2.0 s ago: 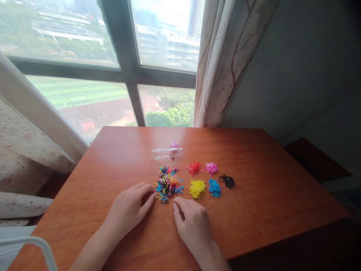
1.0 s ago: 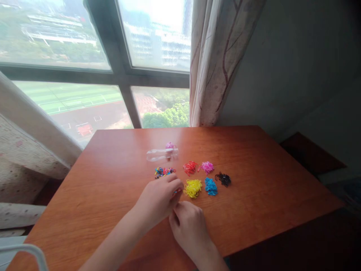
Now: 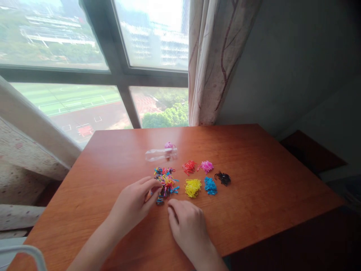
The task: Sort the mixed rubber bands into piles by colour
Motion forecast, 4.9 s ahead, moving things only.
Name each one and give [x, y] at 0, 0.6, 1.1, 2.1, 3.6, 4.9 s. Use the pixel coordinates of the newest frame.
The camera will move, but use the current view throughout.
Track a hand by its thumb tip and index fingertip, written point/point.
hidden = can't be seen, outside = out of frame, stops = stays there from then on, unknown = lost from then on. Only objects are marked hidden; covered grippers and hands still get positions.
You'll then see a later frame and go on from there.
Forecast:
black rubber band: hidden [162, 201] [163, 203] [227, 184] hidden hidden
blue rubber band: [160, 202] [160, 202] [160, 202] [159, 201] [212, 182] hidden
left hand: [158, 190]/[161, 191] [152, 202]/[156, 204] [152, 203]/[156, 203] [154, 203]/[157, 205] [208, 184]/[206, 186] [149, 191]/[151, 193]
right hand: [174, 209]/[168, 210] [167, 206]/[163, 206] [168, 206]/[164, 210] [230, 187]/[230, 187] [186, 212]/[183, 218] [175, 201]/[174, 188]

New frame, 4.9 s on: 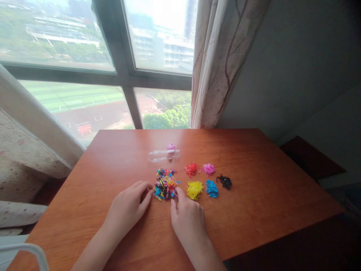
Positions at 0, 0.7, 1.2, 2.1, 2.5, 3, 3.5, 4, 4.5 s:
pink rubber band: hidden hidden hidden [171, 197] [169, 198] [183, 188] [178, 196] [175, 200] [212, 169]
left hand: [151, 192]/[153, 193] [153, 194]/[155, 195] [153, 193]/[155, 193] [153, 191]/[156, 189] [161, 202]/[167, 201] [159, 198]/[167, 194] [162, 200]/[169, 186] [163, 200]/[169, 200] [162, 201]/[168, 200]
right hand: [177, 202]/[175, 190] [174, 200]/[172, 191] [174, 200]/[171, 199] [176, 200]/[172, 202] [174, 200]/[169, 201] [190, 191]/[186, 194] [184, 197]/[181, 201] [182, 202]/[178, 205] [216, 170]/[214, 170]

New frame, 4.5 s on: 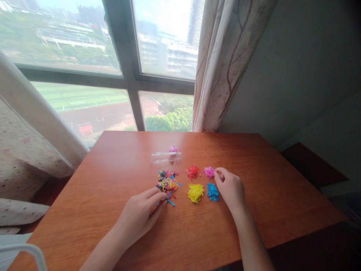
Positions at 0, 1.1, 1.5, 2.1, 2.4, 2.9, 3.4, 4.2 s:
blue rubber band: [167, 199] [167, 199] [168, 197] [210, 193] [218, 197] hidden hidden hidden
left hand: [163, 202]/[169, 202] [165, 203]/[170, 203] [164, 204]/[170, 203] [207, 199]/[205, 200] [212, 197]/[212, 198] [191, 191]/[189, 194] [154, 200]/[158, 196] [156, 205]/[160, 207]
right hand: [217, 173]/[215, 173] [217, 168]/[215, 170] [218, 168]/[214, 168] [225, 195]/[222, 193] [227, 197]/[223, 196] [217, 202]/[211, 199] [181, 209]/[175, 209] [179, 207]/[175, 210]

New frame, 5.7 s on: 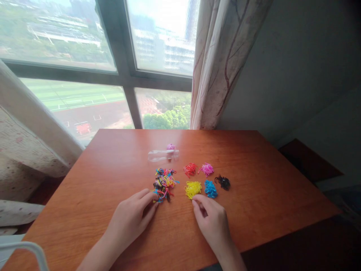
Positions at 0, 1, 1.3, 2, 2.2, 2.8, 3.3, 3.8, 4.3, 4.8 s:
red rubber band: hidden [166, 188] [166, 186] [187, 164] [189, 162] hidden hidden hidden hidden hidden
black rubber band: hidden [168, 197] [168, 197] [168, 197] [168, 197] [168, 197] [168, 197] [169, 198] [207, 189] [225, 189]
left hand: [156, 204]/[158, 205] [162, 190]/[167, 189] [164, 189]/[167, 191] [185, 165]/[186, 168] [187, 160]/[188, 163] [180, 165]/[180, 168] [156, 196]/[158, 195] [157, 203]/[161, 203] stops
right hand: [196, 202]/[192, 202] [180, 209]/[176, 214] [180, 209]/[176, 214] [180, 209]/[174, 211] [180, 209]/[174, 210] [179, 209]/[175, 212] [178, 207]/[174, 211] [175, 203]/[170, 204] [210, 194]/[206, 192] [228, 193]/[226, 193]

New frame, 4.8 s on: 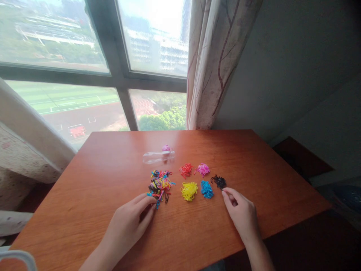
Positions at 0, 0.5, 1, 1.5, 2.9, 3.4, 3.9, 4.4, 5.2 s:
black rubber band: hidden hidden [167, 199] [167, 199] [167, 198] [168, 199] [167, 199] [217, 187] hidden
right hand: [225, 193]/[223, 193] [221, 188]/[219, 188] [217, 191]/[214, 191] [169, 206]/[170, 204] [174, 203]/[170, 206] [174, 202]/[170, 204] [173, 203]/[169, 205] [220, 191]/[218, 191] [230, 191]/[227, 192]

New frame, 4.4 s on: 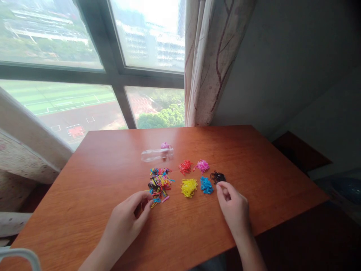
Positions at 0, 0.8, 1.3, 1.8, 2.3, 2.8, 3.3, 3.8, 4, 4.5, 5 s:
blue rubber band: [156, 201] [161, 201] [181, 193] [207, 180] hidden hidden hidden hidden hidden hidden hidden
yellow rubber band: [153, 205] [153, 205] [153, 205] [153, 205] [153, 205] [153, 205] [153, 205] [156, 205] [163, 193] [183, 180] [181, 181]
left hand: [151, 203]/[152, 203] [155, 204]/[157, 204] [175, 194]/[178, 196] [203, 182]/[205, 183] [194, 184]/[194, 186] [149, 204]/[151, 202] [151, 208]/[154, 210] [150, 208]/[153, 210] [159, 198]/[160, 200] [178, 180]/[179, 184] [168, 181]/[169, 185]
right hand: [219, 187]/[218, 187] [229, 187]/[227, 187] [217, 189]/[214, 191] [218, 190]/[215, 191] [217, 190]/[215, 191] [182, 206]/[177, 209] [173, 204]/[169, 209] [174, 205]/[171, 211] [174, 206]/[170, 212] [174, 208]/[173, 215] [175, 206]/[171, 211]

